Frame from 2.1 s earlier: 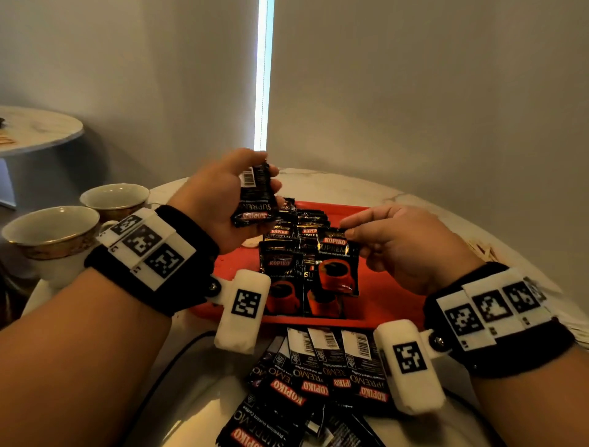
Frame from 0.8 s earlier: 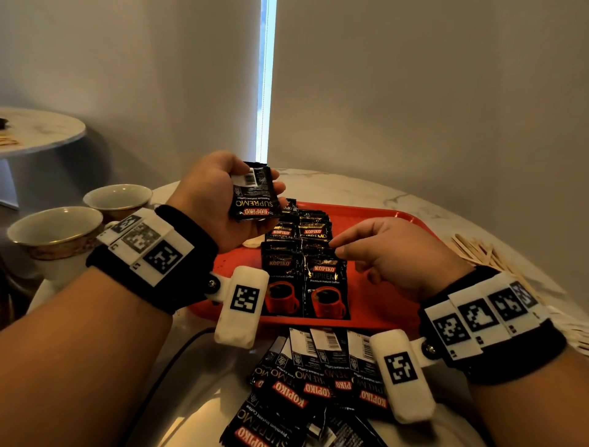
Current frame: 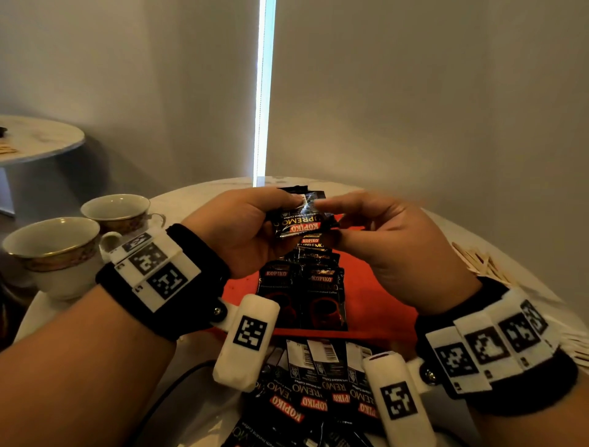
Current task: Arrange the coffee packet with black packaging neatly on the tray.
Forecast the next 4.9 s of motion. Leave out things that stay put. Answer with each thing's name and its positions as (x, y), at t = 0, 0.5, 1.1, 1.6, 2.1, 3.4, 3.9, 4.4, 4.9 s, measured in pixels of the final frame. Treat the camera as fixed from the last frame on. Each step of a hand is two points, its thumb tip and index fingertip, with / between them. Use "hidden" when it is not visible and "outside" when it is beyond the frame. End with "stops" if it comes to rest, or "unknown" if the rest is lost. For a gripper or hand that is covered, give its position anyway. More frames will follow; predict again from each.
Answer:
black Kopiko coffee packet: (301, 214) (338, 180) (318, 249) (329, 224) (346, 217) (339, 221) stops
black Kopiko coffee packet: hidden (292, 226) (331, 194) (289, 183) (236, 213) (237, 235) (235, 240) (238, 240) (240, 241)
left hand: (299, 200)/(310, 204) (292, 198)/(301, 202) (317, 216)/(326, 210) (278, 175)/(286, 172) (223, 215)/(234, 193) (223, 221)/(229, 210) (230, 222)/(230, 220) (231, 223)/(239, 222) (233, 213)/(239, 213)
right hand: (320, 240)/(317, 208) (361, 190)/(359, 182) (350, 198)/(347, 198) (340, 218)/(337, 199) (355, 212)/(351, 199) (350, 215)/(346, 204) stops

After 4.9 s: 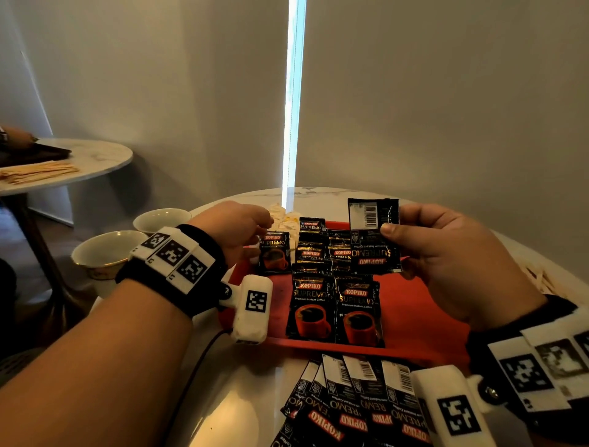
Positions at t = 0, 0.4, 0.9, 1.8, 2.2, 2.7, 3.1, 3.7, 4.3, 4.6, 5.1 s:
black Kopiko coffee packet: (374, 236) (372, 230) (364, 235) (310, 207) (274, 238) (271, 254) (274, 252) (272, 253) (277, 257) stops
left hand: (268, 226)/(274, 226) (310, 212)/(303, 215) (338, 218)/(342, 234) (287, 188)/(289, 179) (259, 221)/(262, 210) (254, 237)/(269, 229) (256, 239)/(269, 234) (264, 233)/(265, 228) (271, 236)/(273, 237) (267, 234)/(270, 234) (279, 244)/(284, 248)
right hand: (385, 231)/(382, 221) (382, 229)/(379, 218) (370, 249)/(370, 237) (393, 222)/(395, 218) (406, 245)/(402, 253) (400, 246)/(395, 256) stops

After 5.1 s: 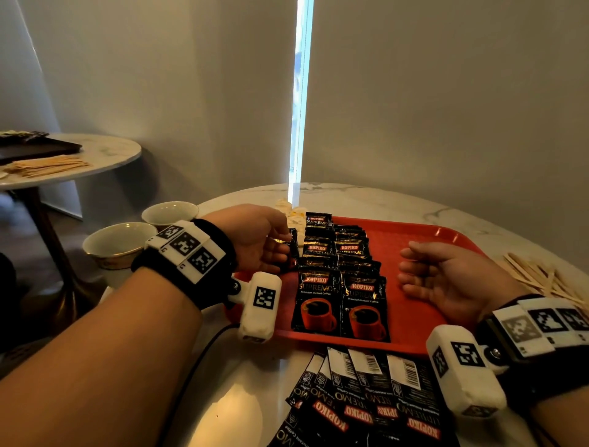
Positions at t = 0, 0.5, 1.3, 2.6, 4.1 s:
bunch of black coffee packets: (360, 397) (360, 397) (330, 402) (355, 184) (306, 196)
left hand: (286, 238)/(291, 242) (279, 206)/(283, 205) (289, 205)/(293, 208) (321, 136)/(382, 180) (302, 160)/(318, 178)
right hand: (405, 244)/(399, 255) (403, 239)/(398, 251) outside/(285, 360) (346, 205)/(309, 160) outside/(361, 411)

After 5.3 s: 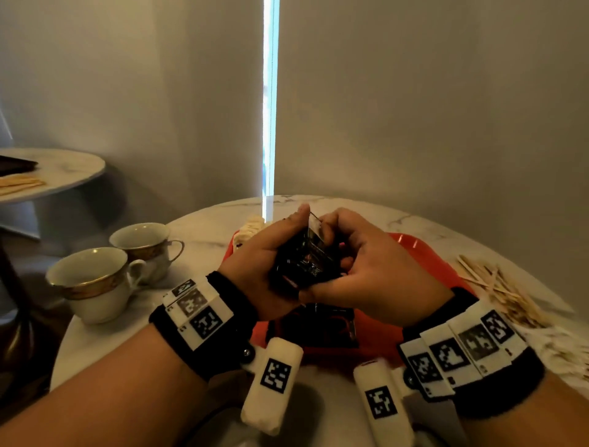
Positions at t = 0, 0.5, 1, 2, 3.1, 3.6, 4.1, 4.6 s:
bunch of black coffee packets: (308, 256) (333, 261) (327, 241) (344, 238) (352, 240) (343, 254) (340, 256) (388, 242)
black Kopiko coffee packet: hidden hidden hidden hidden (302, 202) (305, 212) (302, 209) (247, 238)
left hand: (309, 202)/(341, 231) (327, 225)/(354, 244) (317, 226)/(318, 222) (319, 231)/(311, 193) (295, 205)/(291, 188) (295, 220)/(292, 206) (289, 231)/(297, 203) (230, 250)/(245, 225)
right hand: (306, 299)/(322, 248) (322, 302)/(335, 248) (331, 237)/(323, 202) (347, 236)/(335, 209) (351, 231)/(337, 228) (348, 257)/(325, 233) (344, 258)/(325, 234) (385, 236)/(378, 236)

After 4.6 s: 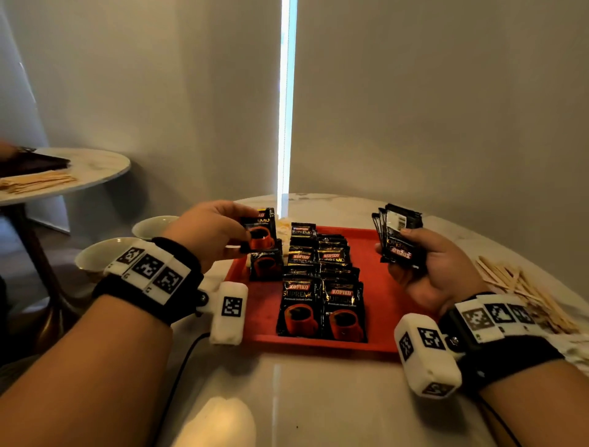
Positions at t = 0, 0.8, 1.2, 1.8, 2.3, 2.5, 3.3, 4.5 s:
bunch of black coffee packets: (400, 237) (393, 244) (391, 243) (361, 243) (344, 252) (348, 261) (360, 236) (371, 235)
black Kopiko coffee packet: (260, 230) (261, 262) (260, 264) (265, 271) stops
black Kopiko coffee packet: hidden hidden hidden hidden (332, 234) (329, 233) (294, 198) (264, 234)
left hand: (243, 242)/(258, 218) (253, 253)/(254, 253) (253, 251)/(256, 250) (297, 229)/(309, 206) (315, 243)/(338, 233) (320, 233)/(336, 221) (284, 202)/(276, 182) (246, 235)/(258, 219)
right hand: (398, 231)/(390, 231) (391, 236)/(384, 236) (389, 236)/(382, 235) (358, 230)/(349, 221) (342, 226)/(332, 220) (343, 227)/(329, 222) (362, 227)/(351, 226) (369, 224)/(361, 221)

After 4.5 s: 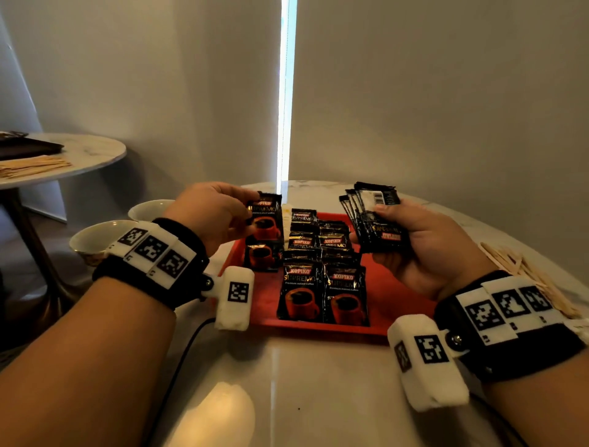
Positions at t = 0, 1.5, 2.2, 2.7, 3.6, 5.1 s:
bunch of black coffee packets: (375, 218) (371, 229) (353, 233) (342, 246) (348, 249) (382, 242)
black Kopiko coffee packet: (264, 218) (256, 253) (258, 264) (258, 264) (258, 264) hidden
black Kopiko coffee packet: hidden hidden hidden (327, 224) (330, 226) (256, 249)
left hand: (246, 219)/(258, 202) (259, 234)/(257, 232) (294, 204)/(301, 186) (317, 235)/(333, 225) (308, 227)/(316, 220) (243, 235)/(257, 228)
right hand: (373, 207)/(365, 204) (367, 217)/(358, 216) (350, 216)/(346, 204) (341, 214)/(327, 221) (343, 218)/(331, 219) (383, 226)/(367, 236)

